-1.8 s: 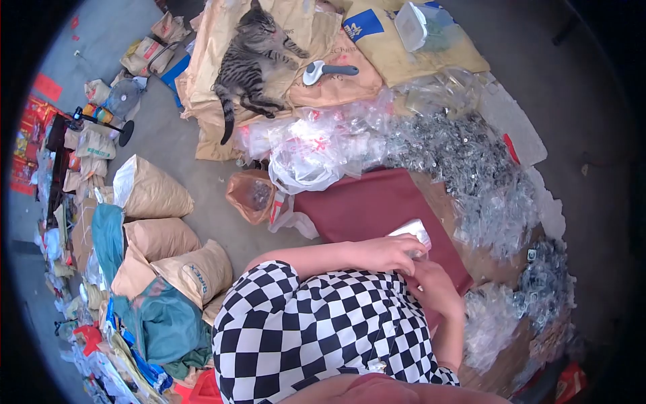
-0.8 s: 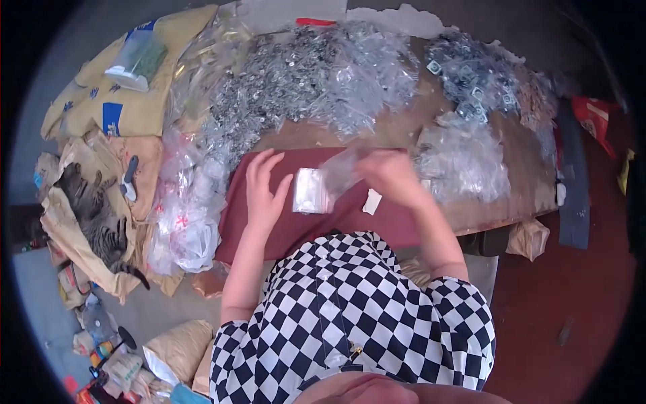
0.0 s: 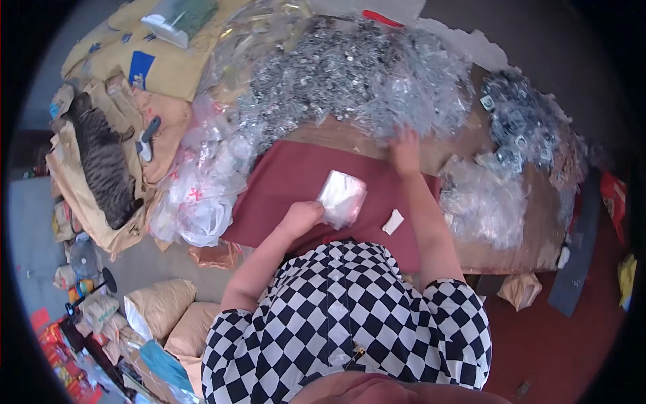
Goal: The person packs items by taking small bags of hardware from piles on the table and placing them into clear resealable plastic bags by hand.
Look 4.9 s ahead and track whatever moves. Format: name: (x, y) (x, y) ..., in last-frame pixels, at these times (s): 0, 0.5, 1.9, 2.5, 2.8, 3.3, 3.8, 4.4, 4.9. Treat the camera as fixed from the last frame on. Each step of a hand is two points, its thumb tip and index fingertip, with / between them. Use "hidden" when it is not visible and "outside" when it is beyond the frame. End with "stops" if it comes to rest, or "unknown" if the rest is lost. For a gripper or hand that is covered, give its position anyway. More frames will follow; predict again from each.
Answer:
clear resealable plastic bag: (338, 209) (327, 190) (294, 195) (288, 179) (290, 190) (296, 183) (301, 186) (292, 182) (272, 177)
bunch of small hardware packets: hidden (320, 95) (253, 136) (247, 145) (250, 137) (241, 137) (242, 144) (238, 70) (298, 129)
left hand: (321, 218)/(318, 215) (311, 196)/(311, 194) (289, 187)/(281, 184) (281, 194)/(284, 174) (287, 196)/(285, 175) (286, 188)/(286, 181) (294, 189)/(294, 186) (286, 184)/(286, 181) (276, 185)/(278, 180)
right hand: (387, 148)/(383, 137) (318, 100)/(318, 88) (256, 140)/(242, 129) (254, 143)/(243, 143) (256, 138)/(246, 137) (247, 139)/(239, 138) (253, 146)/(239, 146) (227, 76)/(237, 66) (301, 133)/(300, 125)

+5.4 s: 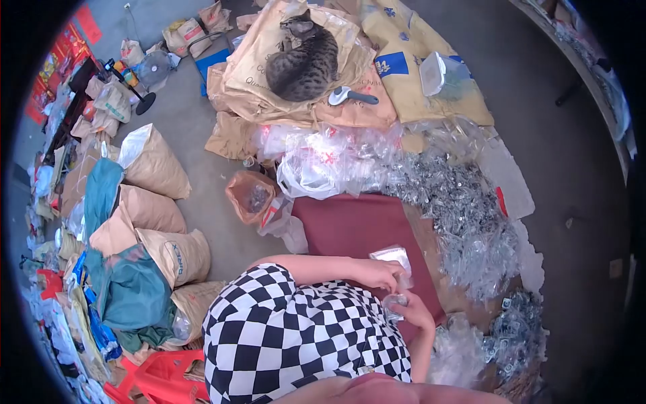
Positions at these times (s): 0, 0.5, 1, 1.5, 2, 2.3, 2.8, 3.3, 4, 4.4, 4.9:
clear resealable plastic bag: (401, 284) (396, 287) (392, 291) (398, 295) (405, 303) (414, 306) (464, 343) hidden hidden hidden hidden
bunch of small hardware packets: (395, 305) (410, 287) (402, 290) (400, 296) hidden hidden hidden hidden hidden hidden hidden
clear resealable plastic bag: hidden hidden hidden hidden hidden hidden hidden (388, 269) (372, 249) (367, 229) (386, 208)
bunch of small hardware packets: hidden hidden hidden hidden hidden hidden hidden hidden hidden (440, 217) (416, 163)
left hand: (388, 294)/(390, 295) (383, 303)/(388, 304) (380, 300)/(384, 301) (385, 305)/(388, 307) (389, 310)/(391, 315) (408, 273)/(416, 274) (380, 278)/(400, 268) (378, 272)/(380, 268) (376, 231)/(375, 230) (375, 222)/(372, 217) (381, 206)/(381, 202)
right hand: (391, 308)/(388, 297) (407, 286)/(411, 280) (396, 292)/(401, 284) (397, 307)/(402, 291) (389, 317)/(393, 308) (418, 313)/(416, 311) (463, 340)/(465, 341) (448, 286)/(457, 281) (427, 217)/(430, 208) (443, 215)/(446, 213) (410, 160)/(415, 163)

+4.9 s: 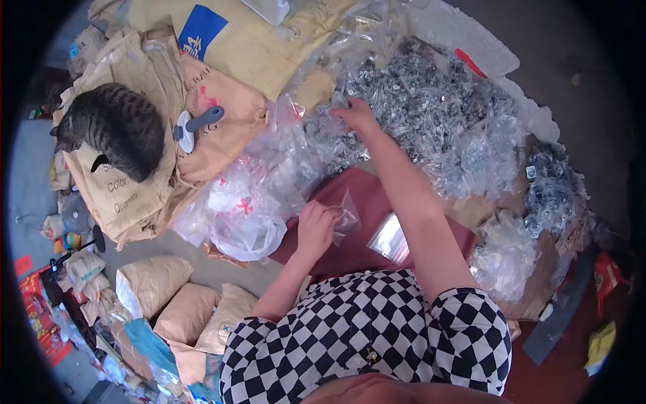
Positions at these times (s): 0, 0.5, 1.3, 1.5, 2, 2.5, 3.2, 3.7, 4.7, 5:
clear resealable plastic bag: (344, 217) (363, 196) (367, 193) (368, 200) (403, 273) (408, 294) (448, 324) (438, 296) (451, 310) (449, 308)
bunch of small hardware packets: (338, 108) (399, 70) (407, 112) (415, 149) (398, 273) (415, 304) (429, 334) (488, 306) (457, 306) (450, 307)
left hand: (337, 220)/(334, 216) (353, 226)/(352, 194) (356, 208)/(358, 201) (360, 211)/(364, 206) (399, 279)/(409, 279) (413, 283)/(420, 282) (449, 321)/(453, 315) (431, 296)/(433, 293) (436, 318)/(443, 314) (437, 321)/(443, 319)
right hand: (328, 115)/(336, 106) (386, 76)/(392, 60) (400, 124)/(411, 106) (417, 162)/(414, 158) (407, 270)/(408, 254) (421, 309)/(422, 291) (470, 315)/(471, 309) (489, 307)/(500, 292) (459, 318)/(468, 305) (451, 329)/(450, 321)

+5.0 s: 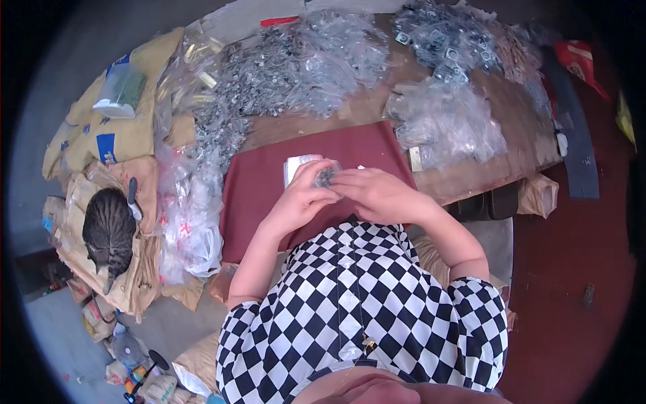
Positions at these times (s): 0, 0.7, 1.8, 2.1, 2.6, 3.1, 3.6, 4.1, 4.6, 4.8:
clear resealable plastic bag: (325, 179) (401, 173) hidden hidden hidden hidden hidden hidden hidden hidden
clear resealable plastic bag: hidden hidden hidden (304, 185) (303, 177) (282, 177) (250, 193) (257, 187) (256, 194) (254, 188)
bunch of small hardware packets: hidden hidden hidden hidden (360, 99) (371, 104) (247, 122) (247, 125) (226, 152) (244, 120)
left hand: (333, 202)/(337, 195) (321, 175)/(323, 156) (303, 193)/(303, 188) (302, 196)/(300, 197) (291, 181)/(293, 178) (280, 188)/(277, 185) (238, 196)/(232, 197) (264, 206)/(251, 187) (253, 202)/(252, 192) (249, 194)/(248, 184)
right hand: (357, 200)/(337, 190) (411, 179)/(410, 174) (387, 89)/(382, 76) (351, 78)/(348, 72) (366, 98)/(363, 94) (365, 97)/(371, 93) (247, 132)/(244, 112) (243, 126)/(246, 121) (224, 153)/(225, 143) (240, 119)/(240, 115)

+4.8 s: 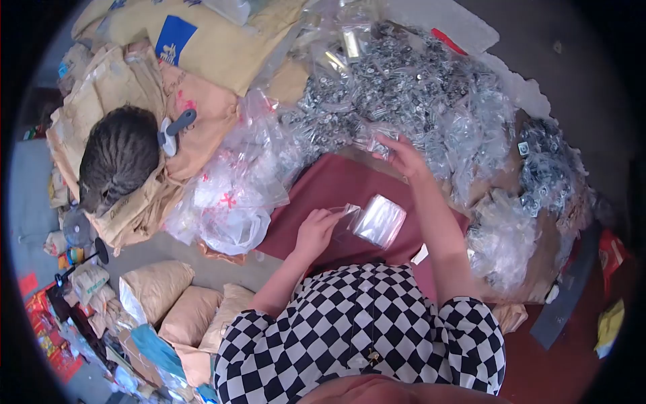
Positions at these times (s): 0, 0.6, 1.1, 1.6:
clear resealable plastic bag: (346, 221) (343, 208) (356, 201) (389, 255)
bunch of small hardware packets: (380, 140) (334, 65) (403, 152) (392, 259)
left hand: (336, 223)/(342, 212) (334, 205)/(334, 200) (342, 201)/(346, 193) (391, 274)/(403, 275)
right hand: (379, 139)/(375, 127) (338, 82)/(342, 62) (412, 159)/(408, 148) (401, 261)/(395, 252)

